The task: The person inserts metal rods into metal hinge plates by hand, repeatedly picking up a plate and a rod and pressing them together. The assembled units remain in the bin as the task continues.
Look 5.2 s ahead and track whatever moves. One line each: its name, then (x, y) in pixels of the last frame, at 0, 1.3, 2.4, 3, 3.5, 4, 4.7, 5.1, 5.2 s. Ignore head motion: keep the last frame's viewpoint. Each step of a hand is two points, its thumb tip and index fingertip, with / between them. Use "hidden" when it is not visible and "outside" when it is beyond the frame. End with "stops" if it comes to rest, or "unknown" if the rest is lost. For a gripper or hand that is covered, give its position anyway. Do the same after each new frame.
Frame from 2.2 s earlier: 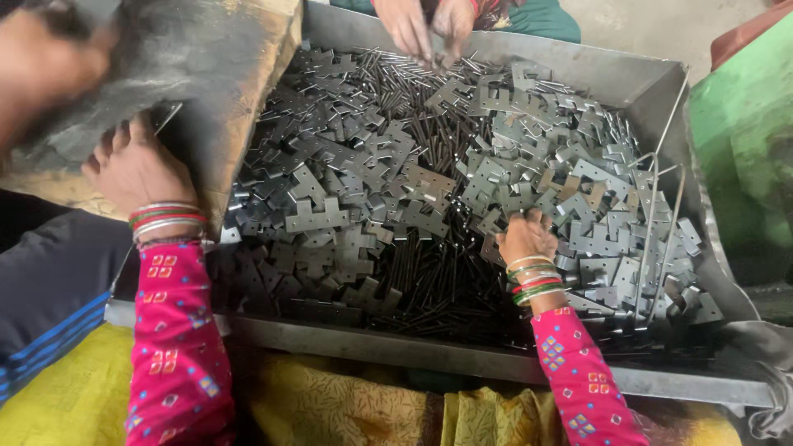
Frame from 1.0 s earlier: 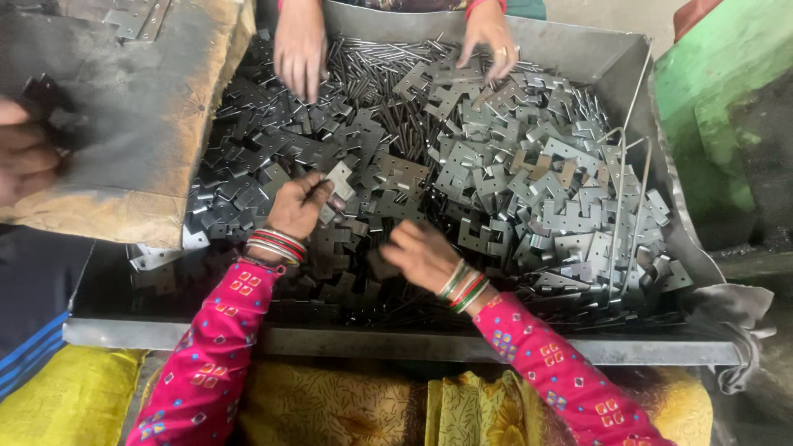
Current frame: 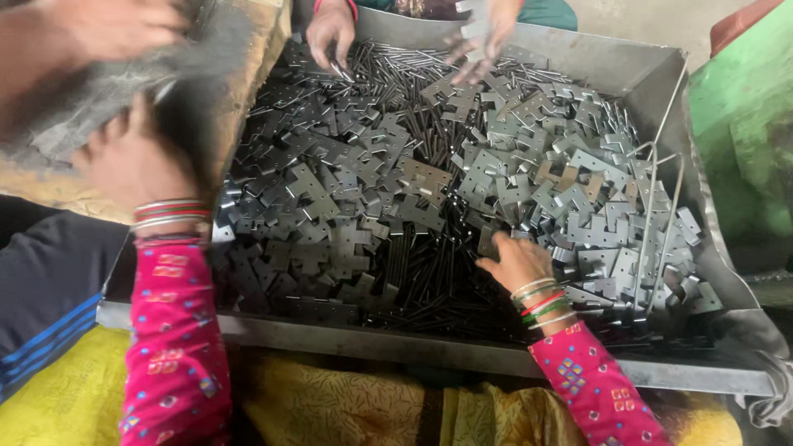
steel hinge plate: (134, 99) (129, 136) hidden hidden hidden hidden hidden hidden hidden
steel hinge plate: (154, 99) (153, 136) hidden hidden hidden hidden hidden hidden hidden
steel hinge plate: hidden (395, 206) (220, 103) (123, 144) hidden hidden hidden hidden hidden
steel hinge plate: (493, 239) (461, 260) hidden (180, 140) (180, 140) (180, 140) hidden hidden hidden
steel hinge plate: hidden hidden (568, 236) (532, 232) (528, 242) (583, 230) (360, 179) (214, 146) (176, 138)
steel hinge plate: hidden hidden hidden hidden (395, 204) (376, 196) (353, 147) (190, 141) (139, 138)
left hand: (154, 131)/(153, 99) (386, 197)/(387, 203) (219, 159)/(215, 127) (377, 230)/(381, 220) (400, 218)/(397, 202) (379, 184)/(384, 184) (335, 193)/(336, 171) (202, 141)/(183, 119) (265, 157)/(259, 142)
right hand: (479, 264)/(500, 241) (460, 275)/(449, 267) (525, 263)/(518, 246) (536, 244)/(534, 238) (510, 261)/(519, 258) (543, 235)/(541, 235) (467, 235)/(476, 221) (492, 224)/(497, 223) (495, 218)/(496, 218)

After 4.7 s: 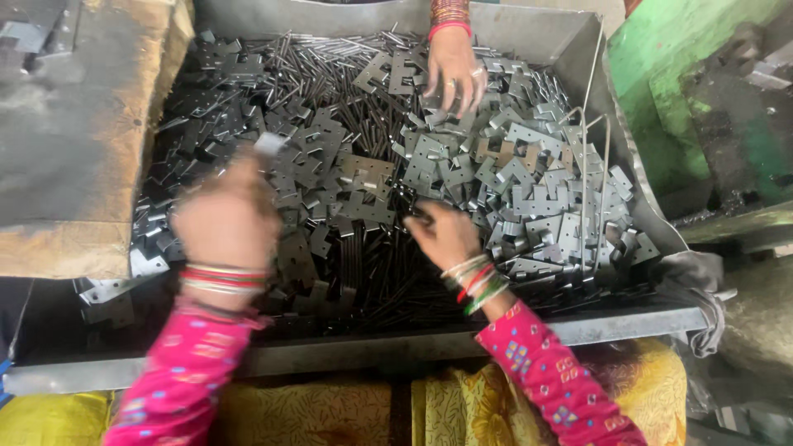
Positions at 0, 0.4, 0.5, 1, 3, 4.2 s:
steel hinge plate: (262, 187) (69, 170) (15, 165) (15, 165) hidden hidden
steel hinge plate: (266, 149) (55, 163) outside hidden hidden hidden
steel hinge plate: hidden hidden hidden (547, 205) hidden (23, 165)
steel hinge plate: hidden hidden hidden hidden (498, 252) (434, 237)
left hand: (255, 200)/(252, 177) (75, 162)/(39, 138) (162, 171)/(150, 155) (351, 293)/(355, 279) unknown
right hand: (408, 224)/(416, 208) (433, 209)/(438, 207) (434, 203)/(435, 203) (557, 183)/(545, 171) (516, 252)/(522, 245) (418, 254)/(415, 253)

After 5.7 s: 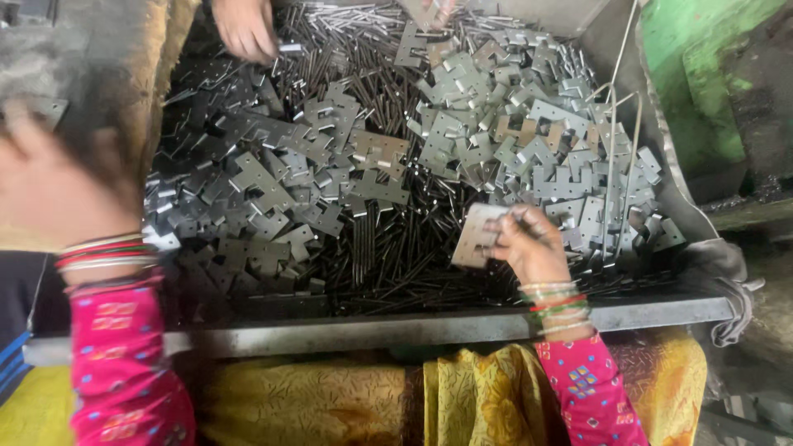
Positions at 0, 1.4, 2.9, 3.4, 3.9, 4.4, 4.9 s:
steel hinge plate: (480, 235) (485, 232) outside stops
steel hinge plate: hidden (317, 199) outside stops
steel hinge plate: hidden hidden (541, 228) (380, 269) (470, 208) (418, 224) hidden
steel hinge plate: hidden hidden hidden (283, 170) (258, 140) (398, 211) (322, 158)
left hand: (137, 141)/(108, 128) (306, 185)/(314, 180) (250, 168)/(229, 157) (273, 164)/(260, 142) (250, 160)/(260, 127) (394, 238)/(393, 205) (296, 190)/(301, 171)
right hand: (513, 216)/(509, 214) (466, 221)/(449, 214) (580, 198)/(530, 200) (389, 277)/(393, 275) (450, 209)/(445, 203) (419, 244)/(419, 224) (503, 228)/(504, 225)

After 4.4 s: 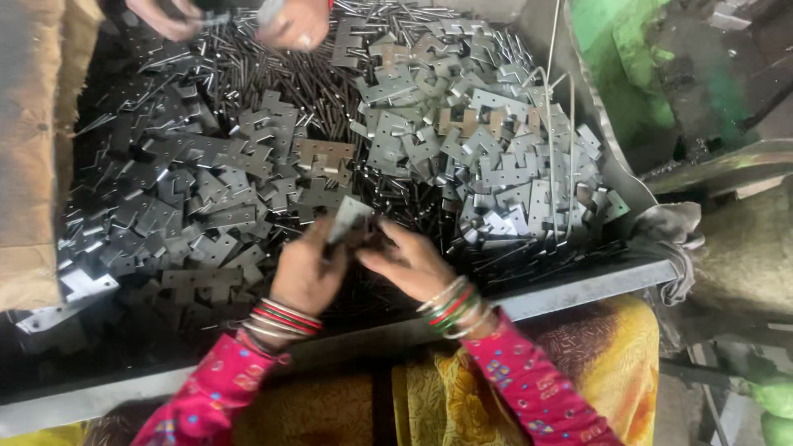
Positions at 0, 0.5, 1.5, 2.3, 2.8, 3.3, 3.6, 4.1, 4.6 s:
steel hinge plate: (348, 223) (259, 179) outside hidden hidden hidden hidden hidden hidden
steel hinge plate: hidden hidden (483, 196) (350, 278) (388, 244) (255, 235) (147, 228) outside outside
steel hinge plate: hidden hidden hidden (262, 204) (321, 218) (70, 124) outside outside outside
steel hinge plate: hidden (442, 237) (409, 244) (409, 244) (403, 243) (397, 241) (401, 235) (461, 212) (345, 291)
left hand: (345, 251)/(341, 218) (234, 216)/(236, 196) (271, 214)/(267, 202) (257, 190)/(257, 180) (344, 227)/(331, 200) (67, 183)/(44, 161) outside (328, 222)/(333, 198) (313, 212)/(305, 206)
right hand: (372, 253)/(372, 233) (455, 226)/(456, 223) (510, 197)/(506, 184) (373, 280)/(361, 267) (393, 214)/(380, 217) (399, 257)/(410, 228) (414, 246)/(414, 234) (491, 181)/(444, 178) (368, 287)/(354, 278)

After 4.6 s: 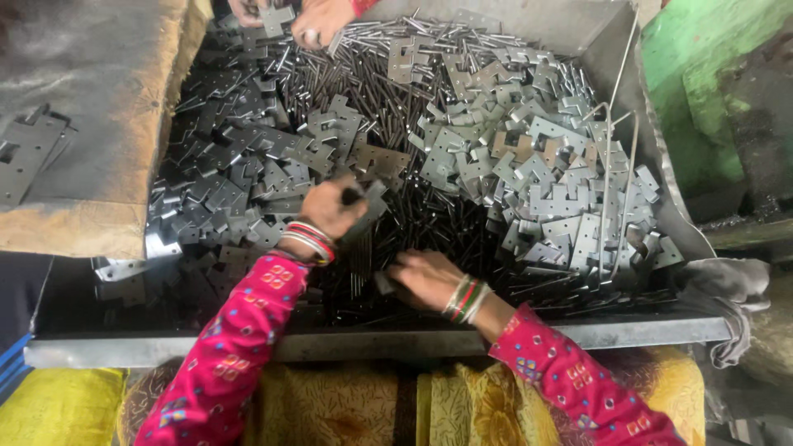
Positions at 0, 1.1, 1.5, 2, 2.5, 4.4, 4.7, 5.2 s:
steel hinge plate: (385, 281) (502, 209) (325, 188) (18, 151) hidden hidden hidden hidden
steel hinge plate: (364, 208) (392, 182) (63, 94) outside hidden hidden hidden hidden
steel hinge plate: hidden hidden (550, 198) (543, 222) (445, 220) hidden (63, 149) hidden
steel hinge plate: hidden (377, 255) (377, 255) (377, 255) (389, 248) hidden (34, 150) hidden
steel hinge plate: hidden hidden hidden hidden hidden (556, 148) (548, 160) (512, 166)
left hand: (366, 201)/(359, 195) (373, 200)/(377, 174) (68, 139)/(44, 92) (364, 221)/(342, 218) (384, 255)/(373, 236) unknown
right hand: (408, 281)/(396, 270) (485, 215)/(504, 201) (527, 212)/(549, 195) (594, 193)/(587, 200) (449, 232)/(454, 228) (517, 161)/(550, 153) (532, 167)/(539, 151) (486, 181)/(476, 170)

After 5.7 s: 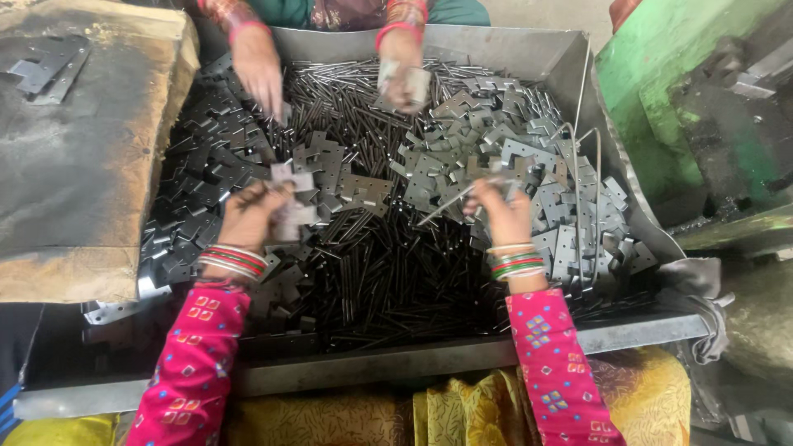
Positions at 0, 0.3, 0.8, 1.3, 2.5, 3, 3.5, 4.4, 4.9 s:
steel hinge plate: (502, 186) (443, 230) (267, 220) (17, 206) hidden hidden hidden hidden hidden
steel hinge plate: (291, 201) (348, 224) (261, 155) outside hidden hidden hidden hidden hidden
steel hinge plate: hidden hidden hidden (523, 186) (478, 192) (379, 245) (278, 234) (19, 206) hidden
steel hinge plate: hidden hidden hidden hidden (293, 218) (356, 232) (43, 173) outside hidden
steel hinge plate: hidden hidden hidden hidden hidden hidden (488, 188) (380, 255) (451, 199)
left hand: (287, 192)/(289, 191) (351, 221)/(350, 211) (246, 199)/(244, 175) (169, 205)/(138, 183) (279, 192)/(285, 190) (351, 244)/(343, 219) (47, 186)/(31, 160) (270, 243)/(268, 251) (288, 206)/(305, 204)
right hand: (476, 185)/(470, 188) (436, 215)/(422, 216) (481, 223)/(505, 201) (507, 206)/(519, 201) (461, 190)/(457, 195) (388, 234)/(377, 232) (463, 214)/(476, 196) (391, 264)/(383, 254) (436, 200)/(429, 199)

